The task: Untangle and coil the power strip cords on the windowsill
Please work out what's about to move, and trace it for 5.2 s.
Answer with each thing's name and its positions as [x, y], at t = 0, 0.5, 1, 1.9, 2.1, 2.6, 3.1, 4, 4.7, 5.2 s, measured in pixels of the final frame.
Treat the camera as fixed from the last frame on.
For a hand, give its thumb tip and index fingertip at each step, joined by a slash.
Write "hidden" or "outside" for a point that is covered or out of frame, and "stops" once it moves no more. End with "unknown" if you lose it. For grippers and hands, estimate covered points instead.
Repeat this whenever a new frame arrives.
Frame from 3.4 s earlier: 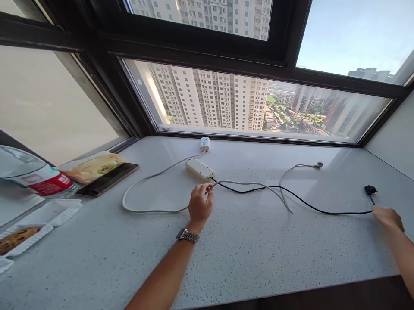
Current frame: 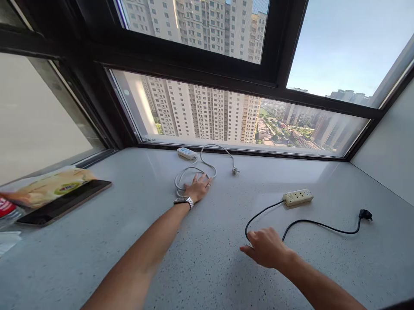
cream power strip with black cord: [298, 198] [277, 199] [280, 205] [277, 198] [286, 192] [293, 189] [293, 189] [293, 190] [295, 197] [302, 194]
left hand: [209, 183]/[214, 180] [205, 189]/[203, 181] [264, 239]/[262, 233] [194, 193]/[195, 207] [171, 191]/[174, 206] [184, 198]/[194, 199] [256, 248]/[250, 228] [245, 217]/[244, 219] [195, 174]/[189, 184] [191, 191]/[194, 187]
right hand: [241, 250]/[253, 248] [336, 217]/[340, 228] [330, 186]/[332, 189] [243, 227]/[251, 233] [255, 217]/[262, 224] [251, 217]/[259, 228] [249, 229]/[252, 223] [243, 243]/[247, 204] [261, 211]/[266, 222] [274, 201]/[277, 213]

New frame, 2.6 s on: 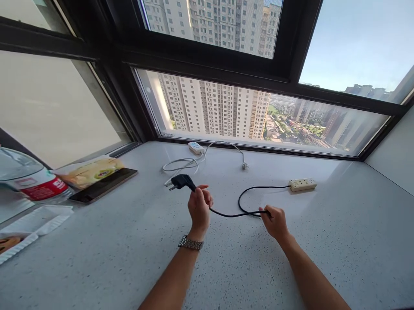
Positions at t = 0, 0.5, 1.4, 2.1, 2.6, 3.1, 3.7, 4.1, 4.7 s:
cream power strip with black cord: [302, 185] [303, 185] [303, 185] [305, 194] [312, 190] [310, 191] [307, 191] stops
left hand: [200, 187]/[208, 189] [265, 237]/[259, 219] [255, 209]/[254, 210] [211, 165]/[206, 174] [206, 181]/[208, 177] [246, 204]/[247, 208] [246, 229]/[252, 224] [244, 223]/[248, 227] [262, 226]/[265, 224]
right hand: [260, 209]/[268, 220] [259, 220]/[261, 215] [253, 232]/[256, 197] [269, 204]/[274, 216] [282, 196]/[285, 208] [271, 204]/[271, 204] [271, 203]/[270, 206] [272, 203]/[270, 206] [266, 206]/[265, 208]

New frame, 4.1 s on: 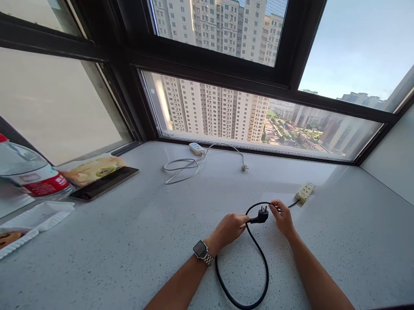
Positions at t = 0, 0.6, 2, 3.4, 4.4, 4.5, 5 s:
cream power strip with black cord: [305, 193] [304, 193] [298, 194] [272, 199] [247, 198] [243, 197] [242, 197]
left hand: [243, 224]/[247, 228] [261, 226]/[264, 224] [228, 194]/[228, 195] [256, 220]/[256, 211] [249, 221]/[253, 207] [245, 219]/[251, 204] [251, 222]/[255, 205]
right hand: [271, 205]/[269, 207] [265, 207]/[263, 210] [250, 228]/[257, 232] [274, 209]/[275, 221] [278, 202]/[266, 211] [274, 206]/[264, 202] [262, 213]/[266, 207]

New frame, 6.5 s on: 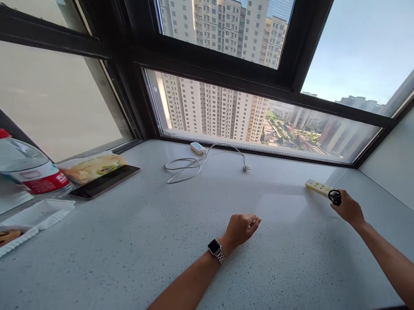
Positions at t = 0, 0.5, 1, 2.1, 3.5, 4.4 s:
cream power strip with black cord: [320, 189] [329, 190] stops
white power strip with white cord: [198, 149] [198, 149] [198, 149] [206, 150] [203, 151] [208, 156]
left hand: [259, 219]/[256, 226] [256, 221]/[256, 223] [223, 184]/[224, 174] [253, 248]/[251, 224] [219, 179]/[218, 205] [246, 193]/[241, 214]
right hand: [332, 201]/[335, 191] [350, 209]/[345, 204] [333, 215]/[337, 210] [258, 230]/[255, 239] [257, 229]/[270, 236] [285, 207]/[278, 219]

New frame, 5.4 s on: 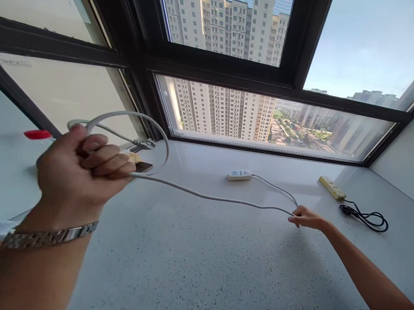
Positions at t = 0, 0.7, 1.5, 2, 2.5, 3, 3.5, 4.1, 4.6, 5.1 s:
white power strip with white cord: [239, 175] [269, 186] [319, 228] [292, 237] [252, 260] [228, 263] [261, 228] [253, 221] [243, 208] [252, 215]
left hand: [90, 129]/[90, 154] [241, 180]/[237, 199] [214, 175]/[203, 193] [262, 193]/[255, 204] [222, 189]/[218, 202] [224, 193]/[219, 199] [223, 200]/[222, 190] [226, 203]/[236, 193] [237, 213]/[239, 195] [242, 225]/[248, 210]
right hand: [289, 222]/[301, 228] [238, 236]/[250, 243] [290, 196]/[291, 204] [249, 209]/[250, 213] [244, 244]/[250, 213] [215, 273]/[224, 234] [270, 237]/[263, 223] [265, 223]/[251, 213] [254, 211]/[243, 199] [271, 202]/[270, 194]

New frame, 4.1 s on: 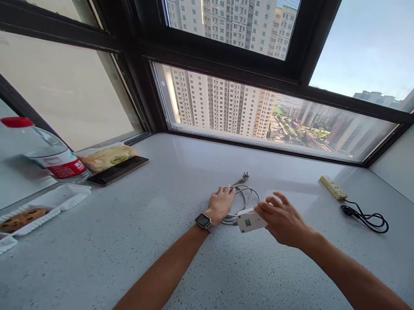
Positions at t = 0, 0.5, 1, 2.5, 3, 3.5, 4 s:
white power strip with white cord: [254, 220] [243, 206] [252, 214] [246, 203] [242, 205] [245, 201] [245, 201]
left hand: [225, 200]/[235, 190] [237, 212]/[238, 193] [242, 223]/[248, 208] [239, 211]/[240, 200] [244, 213]/[245, 199] [234, 208]/[233, 189] [245, 216]/[247, 192]
right hand: [266, 222]/[252, 212] [254, 209]/[243, 196] [271, 201]/[271, 193] [269, 202]/[266, 204] [267, 199]/[265, 201] [267, 199]/[264, 206] [267, 199]/[263, 206]

